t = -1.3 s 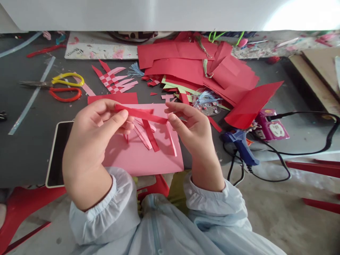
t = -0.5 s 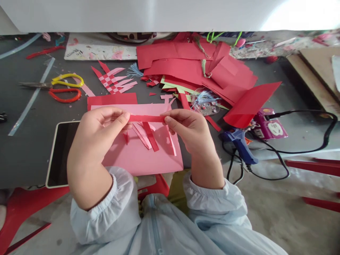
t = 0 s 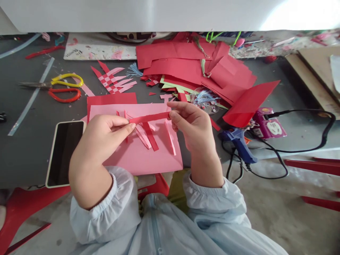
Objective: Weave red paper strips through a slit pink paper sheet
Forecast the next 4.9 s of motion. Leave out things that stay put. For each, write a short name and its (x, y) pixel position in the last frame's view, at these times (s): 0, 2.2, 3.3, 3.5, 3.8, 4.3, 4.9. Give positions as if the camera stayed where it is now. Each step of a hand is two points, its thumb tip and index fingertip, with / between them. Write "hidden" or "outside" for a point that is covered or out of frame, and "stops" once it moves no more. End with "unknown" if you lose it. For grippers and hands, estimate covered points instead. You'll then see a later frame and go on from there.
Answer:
folded red paper strip: (150, 118) (141, 108) (142, 110) (143, 110) (145, 112) (147, 114) (147, 115)
folded pink paper strip: (171, 138) (174, 105) (176, 113) (176, 114) (177, 116) (178, 122) (178, 124)
left hand: (137, 125)/(136, 137) (128, 118)/(126, 127) (125, 119)/(126, 128) (127, 120)/(126, 129) (129, 121)/(127, 131) (130, 121)/(129, 132) (131, 122)/(130, 132)
right hand: (169, 115)/(166, 107) (175, 111)/(179, 100) (179, 109)/(182, 100) (178, 110)/(183, 102) (178, 109)/(182, 103) (177, 109)/(181, 105) (177, 111)/(180, 107)

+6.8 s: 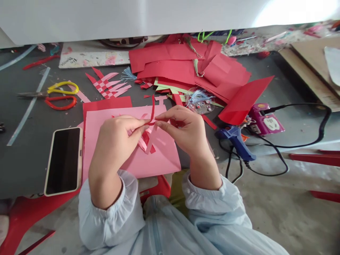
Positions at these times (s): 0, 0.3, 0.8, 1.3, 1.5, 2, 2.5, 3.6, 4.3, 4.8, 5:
folded red paper strip: (151, 120) (153, 121) (155, 118) (163, 116) (165, 104) (177, 95) (173, 102) (166, 104) (166, 101) (163, 147) (165, 148)
folded pink paper strip: (152, 136) (152, 134) (152, 132) (152, 127) (153, 117) (159, 111) (157, 125) (153, 128) (151, 128) (158, 120) (159, 119)
left hand: (148, 124)/(153, 134) (148, 122)/(152, 126) (151, 125)/(152, 136) (153, 119)/(153, 131) (149, 110)/(149, 119) (159, 110)/(155, 115) (163, 113)/(160, 124) (159, 116)/(155, 120) (154, 122)/(150, 125) (145, 128)/(145, 124) (147, 128)/(151, 124)
right hand: (155, 122)/(154, 121) (156, 123)/(154, 122) (156, 121)/(154, 121) (164, 111)/(167, 107) (171, 108)/(177, 108) (160, 112)/(151, 124) (152, 124)/(155, 131) (143, 133)/(147, 138) (149, 127)/(150, 135) (163, 121)/(153, 117) (163, 120)/(153, 116)

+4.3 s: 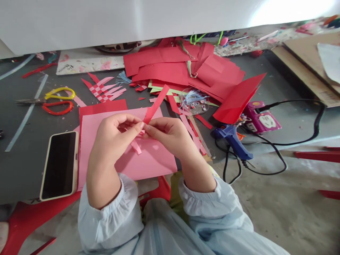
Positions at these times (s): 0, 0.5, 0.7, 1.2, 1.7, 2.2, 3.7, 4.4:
folded red paper strip: (157, 103) (156, 149) (157, 149) (155, 145) (154, 147) (156, 96) (161, 107) (158, 103)
folded pink paper strip: (144, 130) (150, 122) (151, 121) (150, 119) (149, 119) (141, 124) (155, 139) (151, 133)
left hand: (146, 124)/(143, 127) (138, 130)/(137, 127) (140, 130)/(143, 126) (144, 129)/(152, 131) (145, 127)/(153, 129) (139, 115)/(132, 107) (132, 107)/(134, 115) (143, 119)/(140, 125)
right hand: (141, 129)/(144, 137) (156, 123)/(145, 119) (155, 122)/(144, 119) (156, 121)/(145, 119) (155, 123)/(145, 119) (140, 128)/(136, 136) (144, 125)/(147, 133) (141, 128)/(139, 134)

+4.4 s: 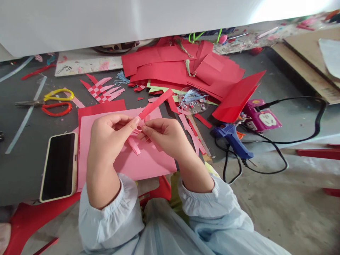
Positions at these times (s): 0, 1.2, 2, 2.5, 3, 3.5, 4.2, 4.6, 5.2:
folded red paper strip: (156, 103) (157, 112) (161, 113) (153, 103) (132, 99) (108, 112) (107, 115) (115, 111) (135, 128)
folded pink paper strip: (149, 133) (141, 137) (142, 135) (137, 127) (125, 129) (102, 139) (102, 143) (105, 140) (120, 139)
folded pink paper strip: hidden hidden hidden hidden (137, 132) (132, 133) (131, 131) (133, 117) (147, 118)
left hand: (140, 120)/(138, 126) (137, 118)/(134, 119) (142, 122)/(139, 118) (136, 116)/(134, 118) (119, 114)/(115, 116) (96, 128)/(93, 129) (92, 130)/(91, 131) (97, 127)/(95, 126) (112, 128)/(117, 127)
right hand: (139, 128)/(138, 135) (141, 121)/(140, 126) (148, 116)/(147, 121) (131, 134)/(137, 135) (134, 145)/(138, 151) (144, 131)/(142, 134) (145, 134)/(143, 134) (151, 122)/(146, 121) (166, 113)/(159, 118)

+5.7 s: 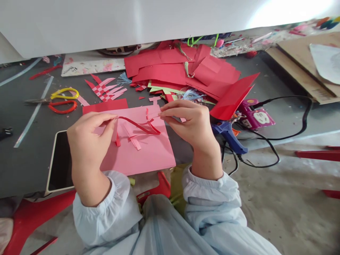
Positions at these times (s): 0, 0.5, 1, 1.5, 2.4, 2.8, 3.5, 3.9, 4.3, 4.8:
folded red paper strip: (138, 125) (138, 119) (143, 124) (154, 122) (160, 120) (157, 122) (151, 100) (151, 103) stops
folded pink paper strip: (121, 130) (114, 130) (127, 130) (138, 130) (138, 128) (139, 128) (133, 129) stops
folded pink paper strip: (149, 120) (148, 119) (143, 121) (146, 126) (148, 124) (148, 124) (142, 122) (140, 129) stops
left hand: (114, 119)/(119, 119) (110, 119)/(117, 118) (126, 122)/(131, 120) (138, 122)/(141, 121) (142, 121)/(143, 120) (143, 120)/(145, 120) (128, 112)/(123, 113) (134, 112)/(124, 113) (131, 110)/(125, 112) (130, 111)/(125, 111)
right hand: (165, 115)/(157, 120) (164, 118)/(155, 123) (158, 117)/(149, 124) (146, 118)/(144, 113) (149, 118)/(148, 120) (150, 119)/(147, 122) (136, 121)/(134, 117) (131, 122)/(134, 123) (136, 120)/(137, 123) (127, 129)/(136, 121)

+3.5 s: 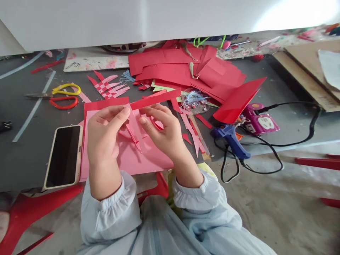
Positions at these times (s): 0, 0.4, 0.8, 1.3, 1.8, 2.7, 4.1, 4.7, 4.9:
folded red paper strip: (155, 99) (155, 102) (155, 102) (154, 104) (152, 105) (151, 106) (155, 104) (157, 111) (158, 110)
folded pink paper strip: (144, 122) (143, 129) (145, 128) (145, 128) (143, 127) (141, 128) (142, 126) (142, 130) (140, 130)
left hand: (131, 110)/(126, 111) (137, 110)/(127, 111) (134, 109)/(128, 110) (133, 109)/(128, 109) (130, 107)/(125, 108) (132, 110)/(128, 110) (136, 109)/(131, 109) stops
right hand: (139, 120)/(137, 116) (134, 121)/(136, 122) (138, 119)/(139, 122) (130, 128)/(138, 120) (140, 117)/(137, 119) (136, 119)/(134, 121) (134, 117)/(137, 122) (142, 114)/(141, 116) (138, 117)/(138, 120)

